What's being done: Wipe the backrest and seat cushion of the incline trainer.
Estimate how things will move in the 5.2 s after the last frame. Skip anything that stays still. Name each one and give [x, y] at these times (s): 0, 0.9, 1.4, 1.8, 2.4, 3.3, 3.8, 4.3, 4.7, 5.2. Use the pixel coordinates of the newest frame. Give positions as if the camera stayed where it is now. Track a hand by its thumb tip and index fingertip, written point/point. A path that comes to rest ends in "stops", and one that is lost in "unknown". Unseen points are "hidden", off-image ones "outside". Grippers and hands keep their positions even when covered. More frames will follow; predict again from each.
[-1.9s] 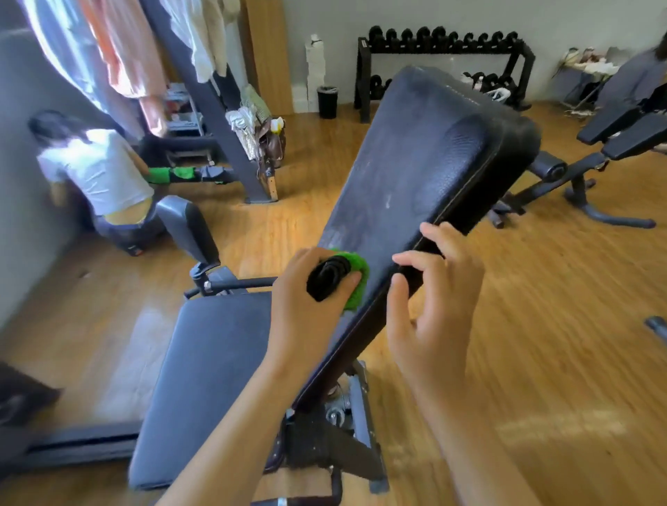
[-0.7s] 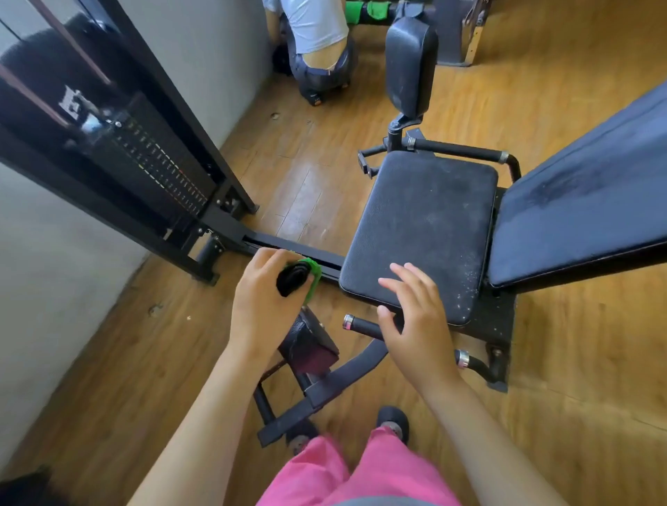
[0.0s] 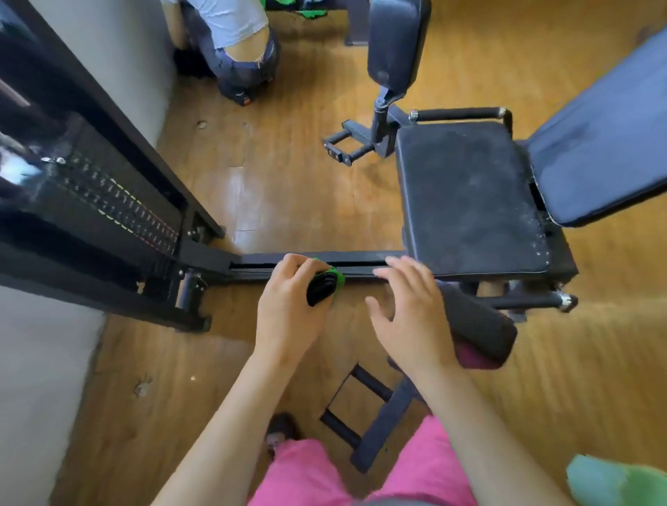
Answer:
black brush wrapped in green cloth: [325, 285] [291, 284] [449, 92] [593, 54] [660, 6] outside outside outside outside outside
left hand: [330, 291]/[324, 270] [294, 289]/[301, 271] [454, 106]/[460, 66] [578, 72]/[619, 30] outside outside outside outside outside outside
right hand: [369, 299]/[375, 274] [341, 293]/[354, 275] [453, 107]/[451, 106] [587, 54]/[589, 52] outside/[664, 6] outside outside outside outside outside

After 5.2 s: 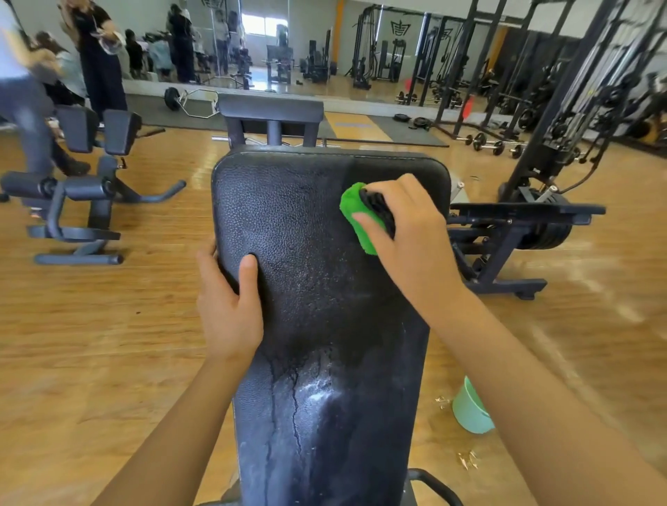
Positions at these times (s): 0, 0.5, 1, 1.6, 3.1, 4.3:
black brush wrapped in green cloth: [366, 215] [325, 214] [301, 174] [269, 167] [215, 231] [262, 288]
left hand: [246, 256]/[228, 238] [233, 271]/[238, 286] [231, 271]/[236, 284] [232, 269]/[239, 273] [213, 311]/[237, 328] [228, 309]/[238, 331]
right hand: [357, 210]/[368, 195] [319, 213]/[331, 193] [292, 168]/[309, 154] [259, 162]/[276, 147] [203, 230]/[214, 210] [252, 282]/[271, 278]

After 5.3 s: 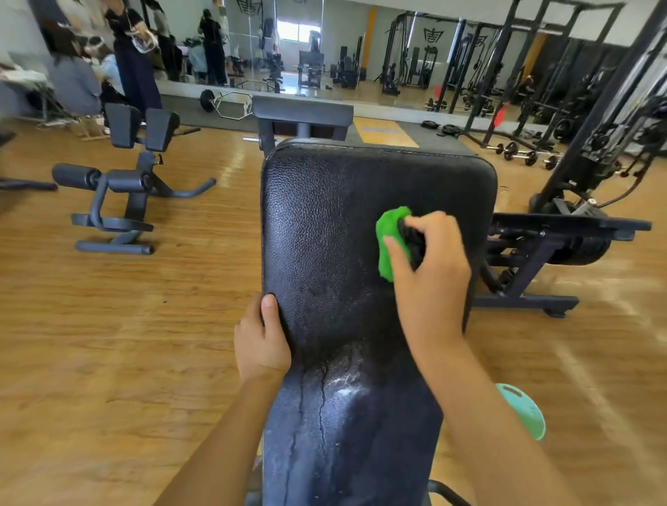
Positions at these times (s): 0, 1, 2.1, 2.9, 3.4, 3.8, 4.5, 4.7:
black brush wrapped in green cloth: [399, 242] [460, 243] [487, 265] [509, 233] [487, 319] [485, 272] [471, 280] [470, 344]
right hand: [389, 239]/[405, 232] [449, 240]/[461, 224] [476, 257]/[486, 239] [507, 218]/[511, 210] [481, 307]/[490, 301] [478, 262]/[493, 252] [460, 278]/[476, 262] [458, 337]/[469, 323]

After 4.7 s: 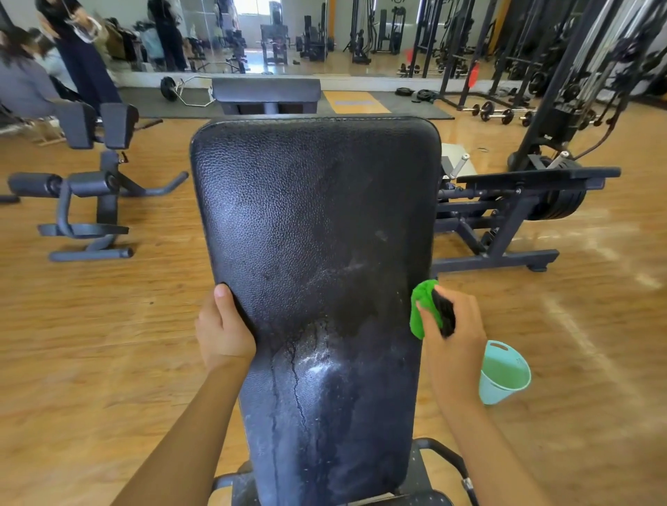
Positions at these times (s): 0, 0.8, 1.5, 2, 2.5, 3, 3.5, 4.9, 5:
black brush wrapped in green cloth: [430, 309] [391, 250] [384, 242] [359, 274] [318, 301] [299, 317] [310, 270] [241, 315] [242, 325]
left hand: [217, 289]/[233, 310] [216, 289]/[236, 303] [215, 289]/[237, 302] [215, 288]/[236, 304] [215, 289]/[234, 309] [214, 289]/[235, 304] [212, 289]/[236, 302] [211, 326]/[237, 341] [213, 334]/[246, 348]
right hand: [419, 303]/[429, 288] [379, 249]/[388, 229] [376, 234]/[386, 219] [349, 269]/[357, 253] [306, 294]/[318, 280] [288, 315]/[298, 300] [299, 268]/[311, 250] [227, 309]/[243, 297] [228, 319]/[243, 308]

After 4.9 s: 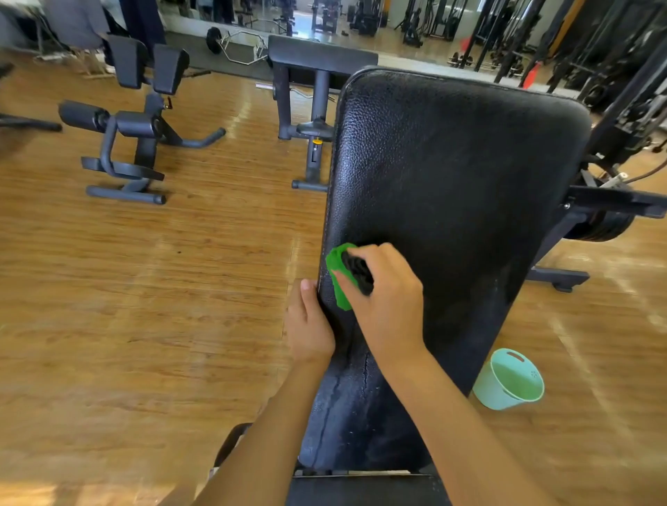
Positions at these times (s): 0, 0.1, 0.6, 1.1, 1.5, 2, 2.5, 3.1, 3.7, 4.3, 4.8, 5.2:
black brush wrapped in green cloth: [347, 273] [345, 283] [335, 249] [343, 316] [326, 286] [339, 279] [383, 265] [417, 278] [445, 279] [467, 287] [448, 327] [499, 290]
left hand: [303, 280]/[322, 299] [303, 287]/[325, 308] [299, 294]/[327, 307] [302, 293]/[324, 312] [299, 294]/[325, 309] [301, 295]/[323, 312] [308, 298]/[320, 306] [316, 299]/[321, 311] [317, 299]/[323, 319] [317, 301]/[320, 318] stops
right hand: [336, 265]/[351, 256] [334, 274]/[346, 267] [324, 244]/[336, 227] [335, 311]/[343, 295] [322, 283]/[325, 265] [332, 275]/[339, 254] [377, 261]/[389, 242] [407, 272]/[418, 257] [438, 274]/[448, 257] [458, 283]/[471, 264] [440, 331]/[449, 309] [492, 291]/[503, 273]

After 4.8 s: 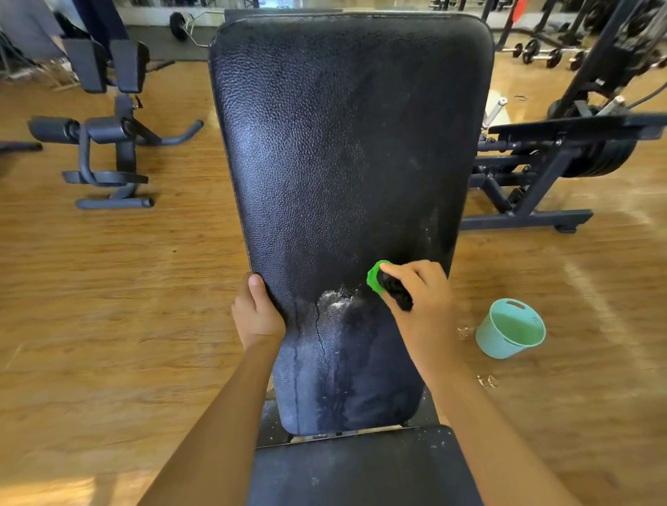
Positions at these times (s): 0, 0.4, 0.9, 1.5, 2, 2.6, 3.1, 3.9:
black brush wrapped in green cloth: [389, 284] [430, 239] [447, 222] [456, 276] [454, 308] [450, 285] [409, 167] [452, 304]
right hand: [383, 289]/[387, 266] [422, 241]/[432, 221] [436, 223]/[446, 201] [445, 269]/[455, 251] [446, 300]/[452, 290] [441, 277]/[454, 267] [399, 158]/[415, 145] [445, 298]/[462, 284]

